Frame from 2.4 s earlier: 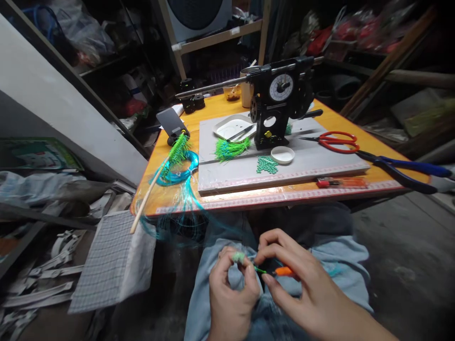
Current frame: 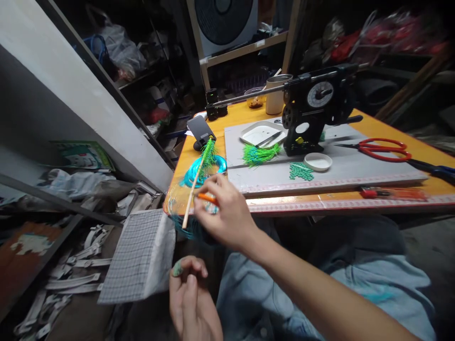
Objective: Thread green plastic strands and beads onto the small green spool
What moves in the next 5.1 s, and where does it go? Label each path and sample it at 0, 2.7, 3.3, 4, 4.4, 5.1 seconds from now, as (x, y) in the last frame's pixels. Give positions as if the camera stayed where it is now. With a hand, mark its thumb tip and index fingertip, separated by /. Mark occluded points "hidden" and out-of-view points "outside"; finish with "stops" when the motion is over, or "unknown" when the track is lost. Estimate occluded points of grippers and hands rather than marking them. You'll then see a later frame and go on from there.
orange-handled needle tool: (206, 198) (260, 162) (291, 192) (376, 262) (395, 264) (389, 267)
green plastic strand: hidden hidden hidden (314, 241) (362, 238) (360, 249)
left hand: (189, 273)/(191, 266) (295, 249)/(284, 254) (275, 218)/(271, 223) (318, 240)/(305, 243) (335, 259)/(317, 261) (349, 258)/(340, 273)
right hand: (202, 198)/(200, 195) (264, 158)/(264, 161) (294, 178)/(291, 183) (329, 246)/(321, 254) (346, 246)/(334, 255) (343, 254)/(334, 252)

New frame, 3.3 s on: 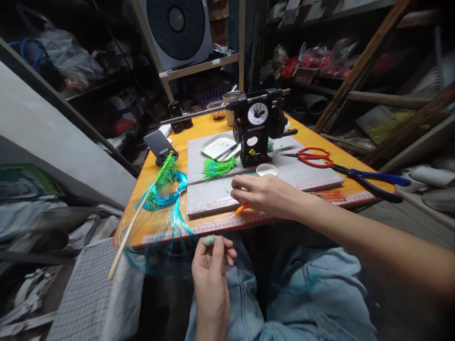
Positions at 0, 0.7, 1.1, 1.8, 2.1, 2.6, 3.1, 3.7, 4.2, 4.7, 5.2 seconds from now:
orange-handled needle tool: (240, 209) (305, 276) (321, 274) (317, 278) (316, 276) (320, 277) (316, 279) (312, 285) (314, 286) (318, 286) (322, 288)
green plastic strand: hidden (257, 262) (297, 250) (295, 263) (294, 264) (297, 266) (292, 264) (286, 274) (293, 271) (285, 274) (289, 283)
left hand: (225, 241)/(224, 246) (258, 263)/(251, 264) (276, 278)/(265, 280) (285, 276)/(281, 293) (279, 279)/(277, 293) (281, 276)/(278, 292) (271, 293)/(263, 269) (266, 292)/(266, 289) (266, 291)/(268, 289) (269, 291)/(270, 293) (281, 291)/(283, 297)
right hand: (241, 196)/(241, 200) (269, 266)/(265, 274) (284, 263)/(278, 271) (282, 272)/(277, 269) (278, 270)/(276, 270) (278, 275)/(274, 270) (278, 285)/(277, 284) (277, 283)/(273, 286) (278, 281)/(275, 284) (287, 265)/(268, 269) (291, 271)/(269, 273)

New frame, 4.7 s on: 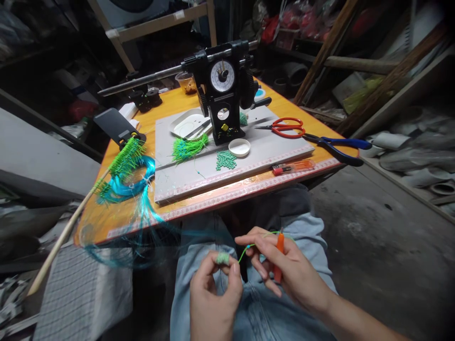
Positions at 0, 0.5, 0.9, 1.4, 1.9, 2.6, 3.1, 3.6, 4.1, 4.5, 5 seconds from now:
orange-handled needle tool: (279, 252) (282, 254) (283, 251) (275, 257) (276, 254) (270, 257) (270, 255) (268, 257) (268, 257) (267, 260) (266, 256)
green plastic strand: (251, 245) (254, 253) (254, 251) (258, 249) (260, 247) (259, 247) (260, 245) (259, 245) (260, 246) (260, 250) (254, 249)
left hand: (237, 263)/(237, 265) (247, 261)/(249, 267) (244, 270)/(241, 262) (237, 265)/(236, 272) (238, 267)/(234, 270) (239, 265)/(231, 271) (237, 264)/(232, 268) (235, 266)/(232, 272) (235, 267)/(233, 267) (236, 267)/(232, 284) (237, 271)/(233, 280)
right hand: (253, 238)/(236, 244) (255, 243)/(236, 247) (248, 245)/(236, 252) (240, 258)/(238, 264) (241, 256)/(239, 261) (236, 258)/(236, 264) (236, 257)/(236, 264) (236, 258)/(237, 265) (235, 260)/(236, 267) (233, 265)/(234, 273) (234, 275)/(233, 272)

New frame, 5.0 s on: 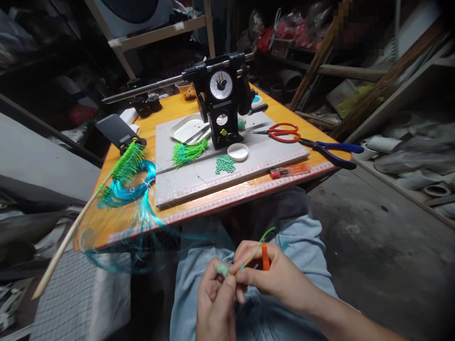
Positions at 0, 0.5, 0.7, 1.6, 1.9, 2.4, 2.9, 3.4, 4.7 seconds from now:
orange-handled needle tool: (265, 258) (266, 256) (256, 265) (241, 166) (235, 167) (232, 165) (284, 245) (285, 251) (275, 252)
green plastic strand: (254, 251) (252, 240) (241, 235) (225, 240) (225, 243) (223, 246) (232, 255) (236, 259) (235, 263)
small green bead: hidden hidden hidden hidden hidden hidden (244, 250) (242, 255) (235, 263)
left hand: (237, 273)/(234, 282) (226, 252)/(225, 244) (242, 245)/(241, 235) (225, 241)/(221, 250) (223, 244)/(219, 254) (220, 247)/(219, 258) (230, 258)/(225, 271) (232, 263)/(230, 275) (236, 260)/(237, 262)
right hand: (235, 277)/(233, 274) (233, 274)/(237, 278) (230, 291)/(236, 295) (232, 170)/(233, 175) (229, 168)/(230, 174) (231, 168)/(225, 170) (243, 249)/(252, 242) (242, 257)/(256, 253) (239, 261)/(230, 258)

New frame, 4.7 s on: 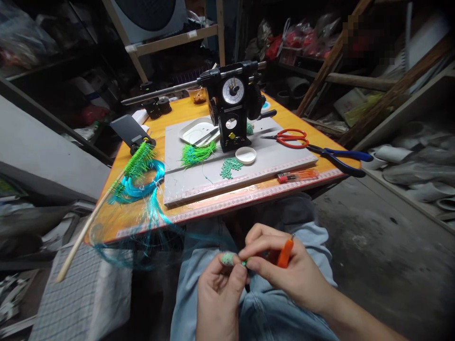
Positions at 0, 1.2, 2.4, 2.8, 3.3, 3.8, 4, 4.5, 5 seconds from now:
orange-handled needle tool: (285, 254) (274, 247) (262, 277) (272, 272) (279, 283) (268, 266) (270, 262) (269, 266) (273, 268)
green plastic strand: (244, 263) (231, 261) (232, 268) (235, 266) (243, 260) (239, 253) (237, 255) (236, 266) (240, 263)
left hand: (244, 261)/(244, 264) (234, 257)/(222, 244) (229, 268)/(218, 248) (230, 273)/(217, 262) (240, 263)/(241, 259) (236, 265)/(242, 262) (232, 269)/(243, 266) (235, 269)/(241, 271) (237, 271)/(239, 268)
right hand: (248, 261)/(239, 258) (240, 263)/(247, 253) (252, 268)/(234, 271) (255, 266)/(241, 265) (269, 255)/(247, 254) (248, 259)/(241, 265) (244, 259)/(239, 270) (244, 264)/(245, 272) (252, 258)/(244, 261)

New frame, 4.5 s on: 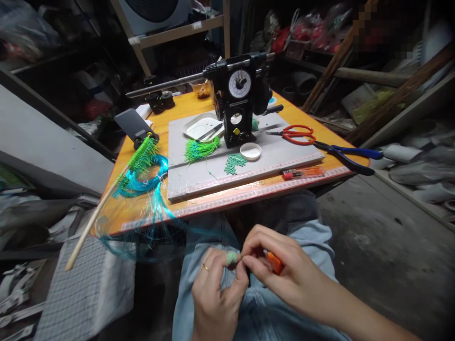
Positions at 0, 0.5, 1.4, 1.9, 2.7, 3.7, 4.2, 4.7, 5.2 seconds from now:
orange-handled needle tool: (274, 261) (278, 263) (278, 275) (280, 277) (300, 276) (274, 266) (277, 266) (278, 283) (279, 284)
left hand: (238, 263)/(245, 265) (240, 265)/(242, 262) (240, 259)/(226, 253) (241, 260)/(225, 253) (239, 264)/(238, 260) (240, 267)/(248, 269) (246, 262)/(240, 271) (237, 252)/(232, 265) (234, 250)/(232, 263)
right hand: (249, 259)/(249, 266) (256, 253)/(248, 256) (252, 275)/(242, 269) (254, 276)/(243, 270) (270, 254)/(257, 250) (253, 265)/(251, 269) (253, 266)/(252, 274) (242, 292)/(251, 309) (245, 295)/(255, 312)

